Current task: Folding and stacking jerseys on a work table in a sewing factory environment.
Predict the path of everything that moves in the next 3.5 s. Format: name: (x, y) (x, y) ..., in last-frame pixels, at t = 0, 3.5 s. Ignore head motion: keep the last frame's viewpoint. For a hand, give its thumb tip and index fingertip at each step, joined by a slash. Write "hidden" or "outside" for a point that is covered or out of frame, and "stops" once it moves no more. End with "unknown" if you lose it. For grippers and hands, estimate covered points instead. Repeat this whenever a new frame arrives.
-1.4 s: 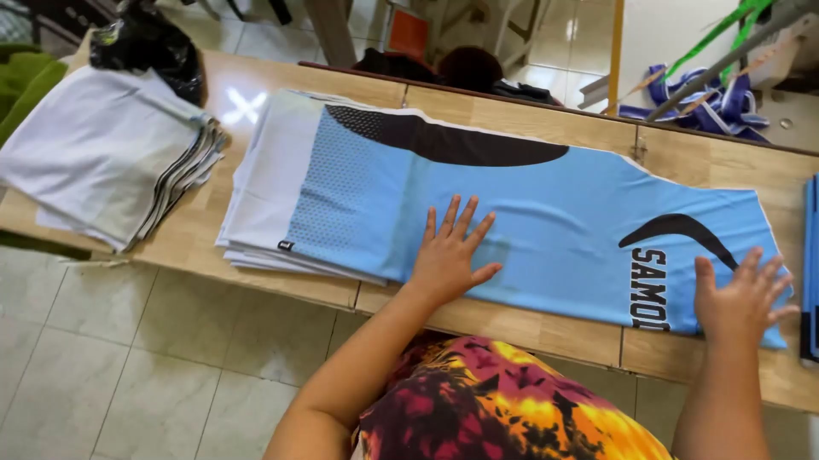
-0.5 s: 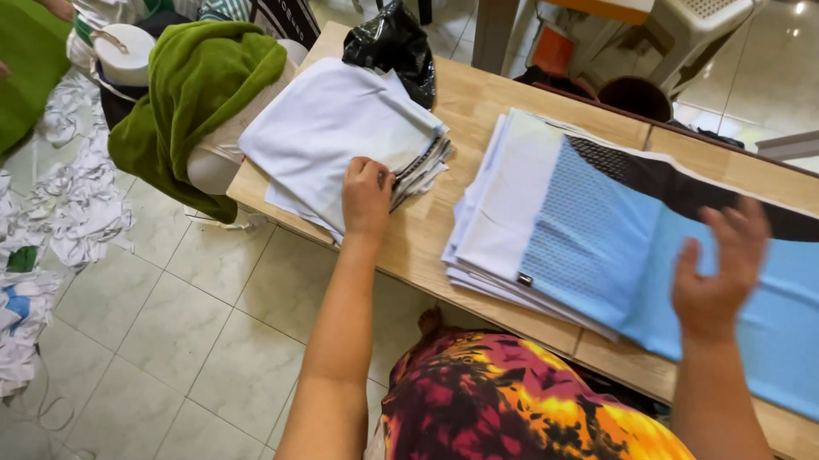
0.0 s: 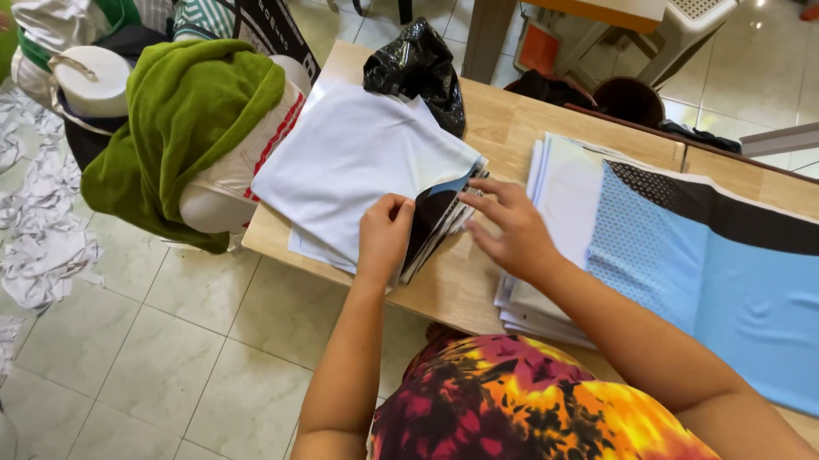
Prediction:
light blue jersey panel with black swoosh and white reverse: (358, 172) (754, 303)
left hand: (411, 202)/(414, 208) (602, 165)/(592, 157)
right hand: (467, 221)/(460, 196) outside

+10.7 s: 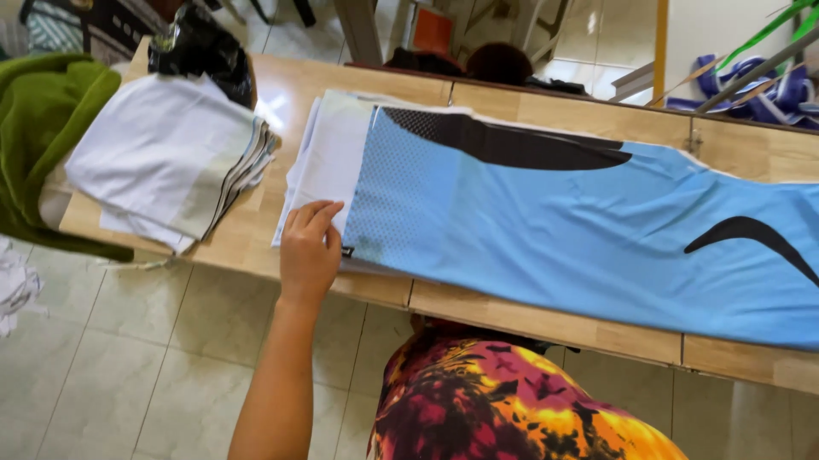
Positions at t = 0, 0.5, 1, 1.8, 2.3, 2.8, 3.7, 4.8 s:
light blue jersey panel with black swoosh and white reverse: (582, 236) (570, 223) (541, 197) (549, 209) (554, 203) (558, 201) (576, 212) (520, 217)
left hand: (332, 222)/(344, 208) (386, 116)/(376, 118) (383, 114)/(379, 112) (426, 121)/(418, 97) (411, 117)/(411, 99) (405, 114)/(405, 103) (340, 176)/(338, 162) (327, 251)/(332, 267)

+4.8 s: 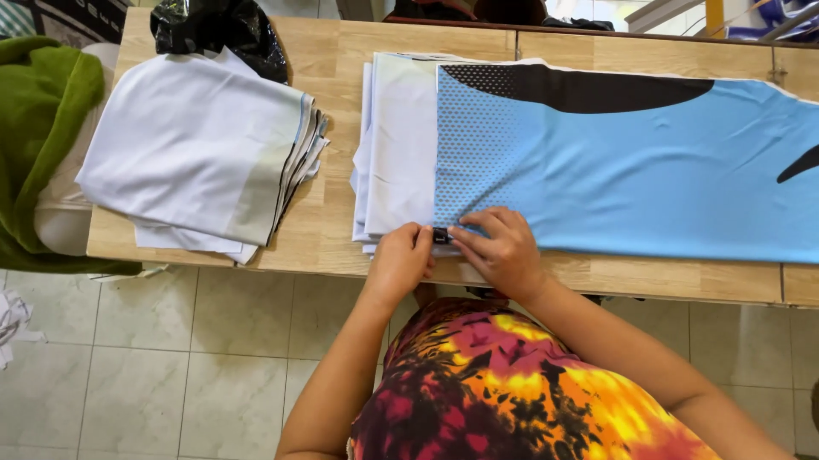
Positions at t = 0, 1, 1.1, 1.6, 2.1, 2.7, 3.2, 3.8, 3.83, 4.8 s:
light blue jersey panel with black swoosh and white reverse: (653, 166) (685, 174) (690, 165) (800, 161) (775, 167) outside outside outside outside outside
left hand: (431, 230)/(433, 247) (471, 135)/(462, 98) (467, 125)/(474, 89) (656, 63)/(656, 12) outside outside (701, 149)/(678, 152) (719, 230)/(711, 219) (718, 228)/(710, 216) outside
right hand: (455, 240)/(448, 232) (490, 215)/(482, 192) (500, 204)/(493, 181) (734, 183)/(731, 173) outside outside outside (803, 94)/(806, 87) outside unknown

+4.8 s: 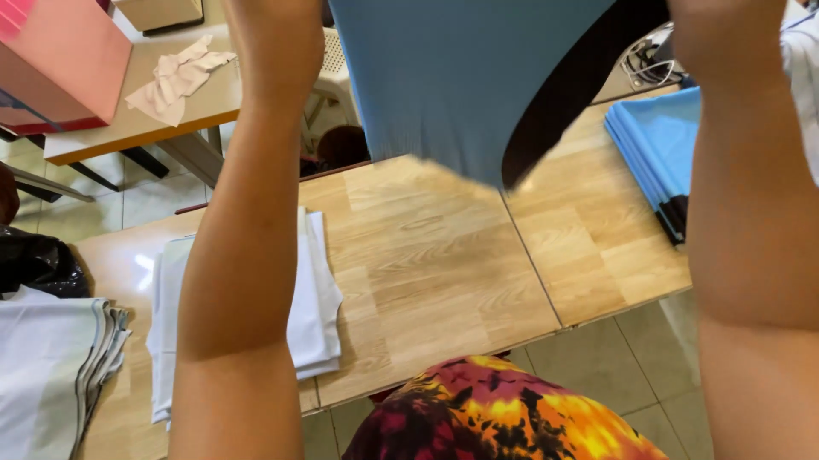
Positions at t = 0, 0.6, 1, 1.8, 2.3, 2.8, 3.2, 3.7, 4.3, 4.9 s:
light blue jersey panel with black swoosh and white reverse: (480, 70) (429, 275) (431, 281) (434, 227) (431, 232) (442, 276) (445, 270) (452, 268) (701, 205) (703, 153)
light blue jersey panel with black lettering: hidden (406, 267) (420, 223) hidden hidden hidden hidden hidden hidden hidden
left hand: outside/(303, 14) (358, 365)/(364, 357) (352, 258)/(352, 249) (419, 225)/(410, 192) (378, 265)/(364, 233) (406, 229)/(392, 189) (399, 312)/(403, 310) (399, 251)/(389, 240) (646, 123)/(671, 99) (652, 96)/(655, 84)

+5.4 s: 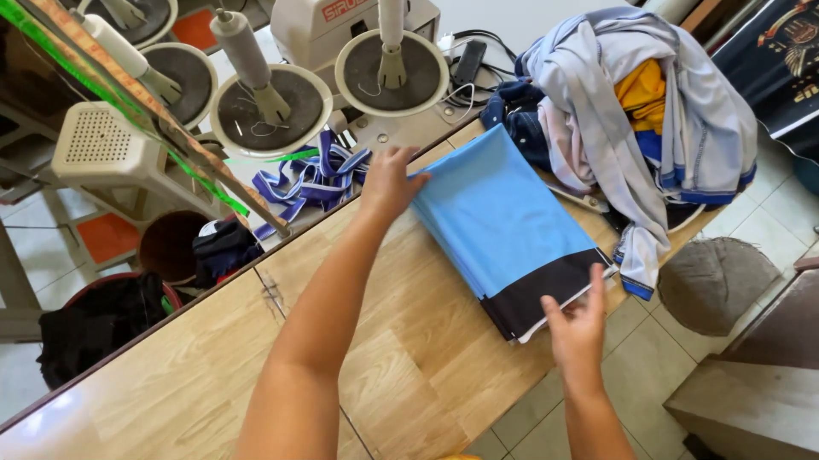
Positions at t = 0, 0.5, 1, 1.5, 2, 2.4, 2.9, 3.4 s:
left hand: (431, 175)/(421, 148) (498, 224)/(498, 182) (237, 397)/(200, 357) outside outside outside outside outside
right hand: (550, 297)/(600, 264) (477, 297)/(526, 249) (390, 457)/(381, 417) outside outside outside outside outside

